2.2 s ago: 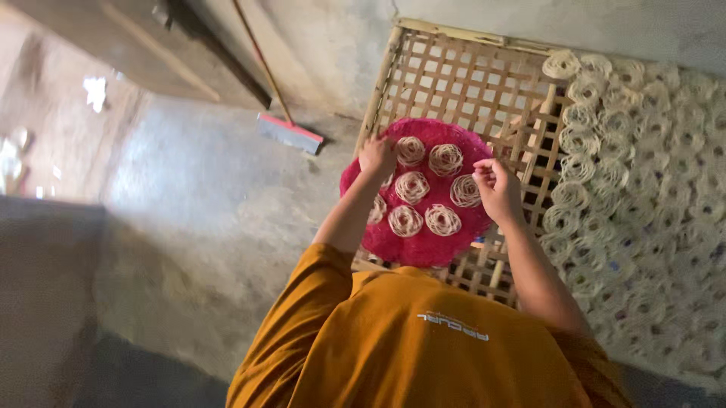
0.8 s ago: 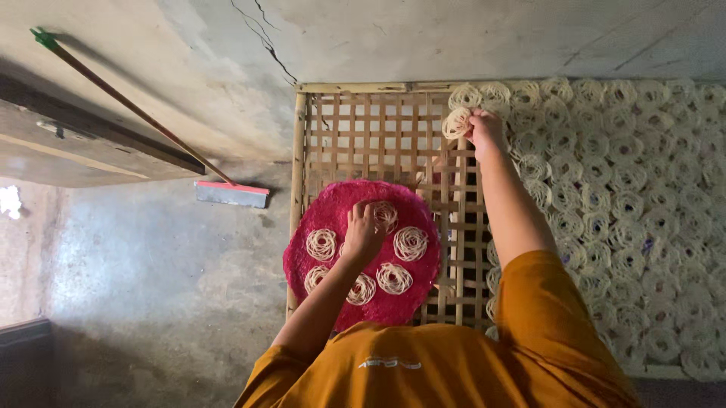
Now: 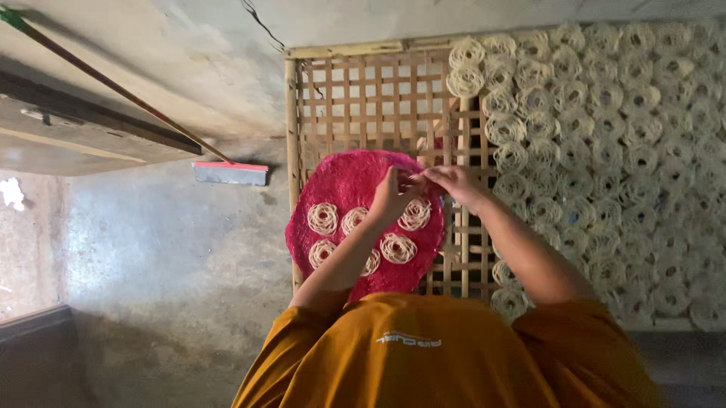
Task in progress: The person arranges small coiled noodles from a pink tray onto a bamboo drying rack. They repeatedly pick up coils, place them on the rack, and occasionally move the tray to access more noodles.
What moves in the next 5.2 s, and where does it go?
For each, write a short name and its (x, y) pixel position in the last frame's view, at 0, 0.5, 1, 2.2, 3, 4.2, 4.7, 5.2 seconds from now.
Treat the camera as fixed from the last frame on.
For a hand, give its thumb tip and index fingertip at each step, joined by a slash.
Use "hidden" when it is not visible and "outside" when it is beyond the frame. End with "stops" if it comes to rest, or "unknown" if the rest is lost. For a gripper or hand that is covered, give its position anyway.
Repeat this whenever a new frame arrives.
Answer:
coiled noodle nest: (417, 180) (469, 113) (462, 108) (469, 115) stops
coiled noodle nest: (414, 214) (414, 214) (414, 214) (468, 198) (473, 141) stops
coiled noodle nest: (355, 222) (355, 222) (355, 222) (355, 222) (364, 222) (391, 225) (423, 205) (424, 219)
left hand: (416, 187)/(408, 172) (394, 198)/(394, 186) (399, 209)/(393, 195) (406, 227)/(403, 209) (373, 218)/(365, 218) (398, 225)/(400, 213) (412, 198)/(417, 194) (413, 202)/(418, 200)
right hand: (430, 170)/(426, 177) (476, 93)/(469, 91) (473, 100)/(480, 81) (474, 189)/(472, 185) (473, 137)/(487, 120) (438, 195)/(440, 195) (443, 211)/(441, 203) (433, 214)/(428, 210)

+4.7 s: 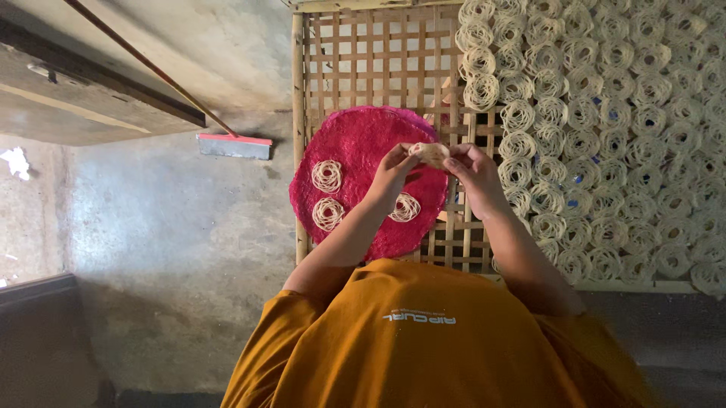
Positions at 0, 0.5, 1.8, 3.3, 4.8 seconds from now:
coiled noodle nest: (429, 154) (429, 167) (440, 157) (442, 158) (485, 121)
left hand: (417, 153)/(422, 150) (418, 156)/(423, 155) (417, 154)/(424, 154) (422, 155)/(427, 147) (403, 188)/(402, 176)
right hand: (449, 161)/(446, 158) (438, 166)/(433, 163) (455, 159)/(462, 131) (466, 151)/(465, 151) (496, 117)/(509, 110)

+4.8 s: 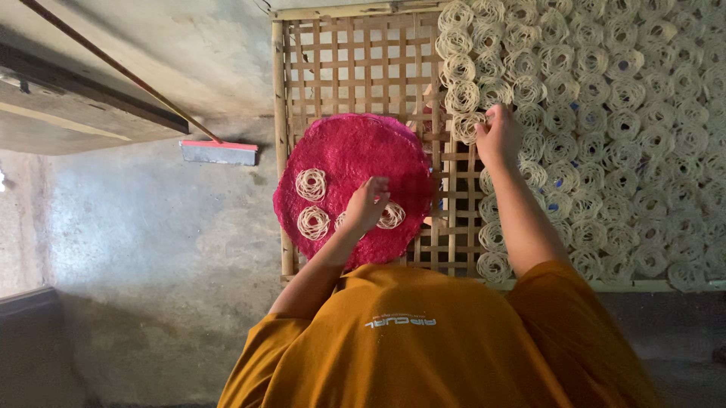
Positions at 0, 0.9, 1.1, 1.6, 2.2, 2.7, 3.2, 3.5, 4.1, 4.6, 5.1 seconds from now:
coiled noodle nest: (390, 214) (402, 230) (417, 232) (465, 158) (470, 163) stops
coiled noodle nest: (311, 184) (311, 184) (311, 184) (311, 184) (321, 177) (435, 187) (475, 190) (473, 199) stops
coiled noodle nest: (344, 223) (344, 223) (344, 223) (344, 223) (344, 223) (344, 223) (344, 223) (358, 235) (433, 241) (467, 221) (471, 225)
coiled noodle nest: (313, 222) (313, 222) (313, 222) (313, 222) (313, 222) (313, 222) (313, 222) (313, 222) (313, 222) (318, 232) (327, 237)
left hand: (388, 194)/(387, 182) (405, 232)/(400, 219) (410, 242)/(405, 218) (313, 199)/(302, 181) (334, 169)/(323, 163) (377, 219)/(377, 200) (349, 227)/(353, 210) (353, 225)/(351, 212) (390, 259)/(396, 251) (318, 231)/(318, 210) (331, 237)/(330, 229)
right hand: (477, 123)/(489, 116) (423, 226)/(414, 229) (433, 220)/(427, 225) (474, 146)/(479, 144) (414, 166)/(417, 164) (451, 175)/(442, 174) (479, 183)/(484, 174) (469, 194)/(481, 185) (449, 233)/(440, 237) (481, 214)/(487, 214) (431, 234)/(432, 232)

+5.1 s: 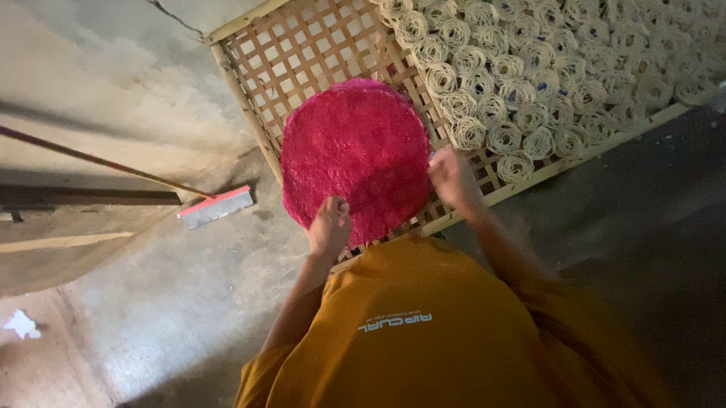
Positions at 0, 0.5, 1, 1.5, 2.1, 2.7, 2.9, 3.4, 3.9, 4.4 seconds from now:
dark pink round mesh tray: (355, 161) (355, 161) (355, 161) (355, 161) (329, 165) (253, 200) (319, 130) (605, 24) (557, 69) (557, 69)
coiled noodle nest: (341, 210) (451, 174) (479, 160) (478, 159) (478, 159) (478, 159) (478, 159) (478, 159) (478, 159) hidden
coiled noodle nest: hidden hidden hidden hidden (378, 109) (378, 109) (378, 109) (378, 109) (380, 112) (472, 160)
left hand: (345, 208)/(341, 202) (398, 209)/(398, 191) (389, 214)/(387, 198) (390, 211)/(387, 198) (362, 179)/(365, 178) (214, 194)/(206, 185) (364, 173)/(353, 132) (377, 114)/(366, 81) (383, 106)/(381, 98) (438, 187)/(442, 162)
right hand: (435, 160)/(435, 159) (455, 166)/(447, 172) (486, 163)/(494, 143) (426, 191)/(435, 180) (381, 208)/(382, 198) (373, 178)/(370, 168) (370, 139)/(360, 132) (642, 72)/(634, 67) (491, 137)/(493, 131) (482, 153)/(476, 152)

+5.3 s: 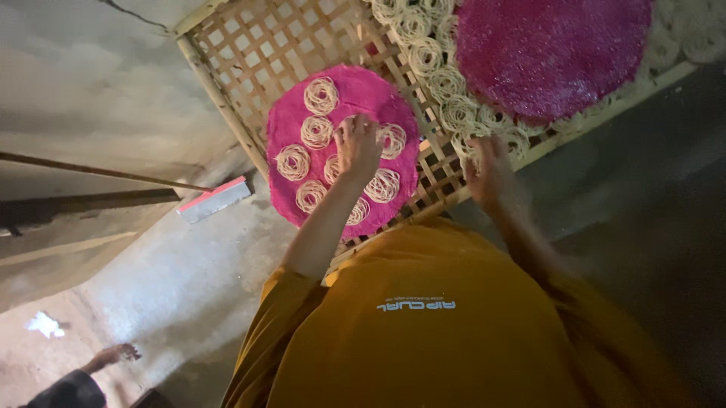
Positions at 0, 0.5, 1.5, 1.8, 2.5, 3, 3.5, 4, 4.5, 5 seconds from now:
coiled noodle nest: (389, 141) (406, 139) outside stops
coiled noodle nest: (321, 96) (321, 96) (312, 82) (325, 71) outside outside stops
coiled noodle nest: (316, 131) (316, 131) (316, 131) (316, 131) (316, 131) (322, 121) (336, 80) outside outside outside
coiled noodle nest: (353, 127) (353, 127) (353, 127) (353, 127) (353, 127) (353, 127) (353, 127) (347, 58) (344, 74) (327, 105)
left hand: (381, 141)/(373, 126) (413, 148)/(395, 130) (309, 80)/(304, 83) (328, 60)/(318, 63) (319, 115)/(304, 102) (315, 119)/(310, 121) (338, 82)/(332, 80) (346, 116)/(329, 101) (349, 74)/(345, 64) (329, 107)/(325, 109)
right hand: (468, 161)/(472, 143) (422, 129)/(414, 138) outside (322, 28)/(337, 37) outside outside (334, 64)/(336, 80) outside outside outside

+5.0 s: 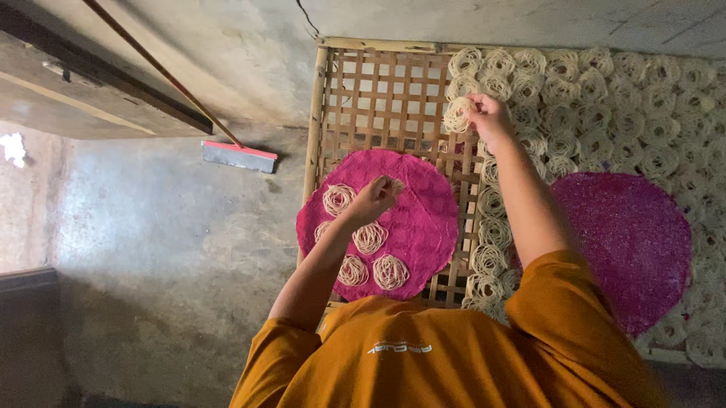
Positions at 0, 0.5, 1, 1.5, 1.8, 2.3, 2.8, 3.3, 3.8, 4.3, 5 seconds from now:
coiled noodle nest: (392, 187) (407, 168) (418, 184) (414, 185) (412, 185) (410, 179) (390, 182) (395, 188) (407, 185) (412, 202) (421, 184)
left hand: (393, 195)/(390, 193) (404, 178)/(406, 170) (412, 182)/(415, 171) (407, 180)/(407, 171) (408, 175)/(408, 166) (401, 168)/(403, 161) (388, 173)/(392, 165) (392, 175)/(397, 170) (380, 176)/(389, 175) (388, 181)/(412, 188) (400, 184)/(408, 175)
right hand: (465, 110)/(463, 95) (438, 129)/(441, 126) (427, 178)/(428, 174) (432, 178)/(430, 176) (427, 179)/(421, 171) (413, 187)/(413, 181) (406, 186)/(408, 179) (407, 190)/(413, 188) (429, 183)/(433, 182) (426, 192)/(426, 176) (436, 185)/(437, 183)

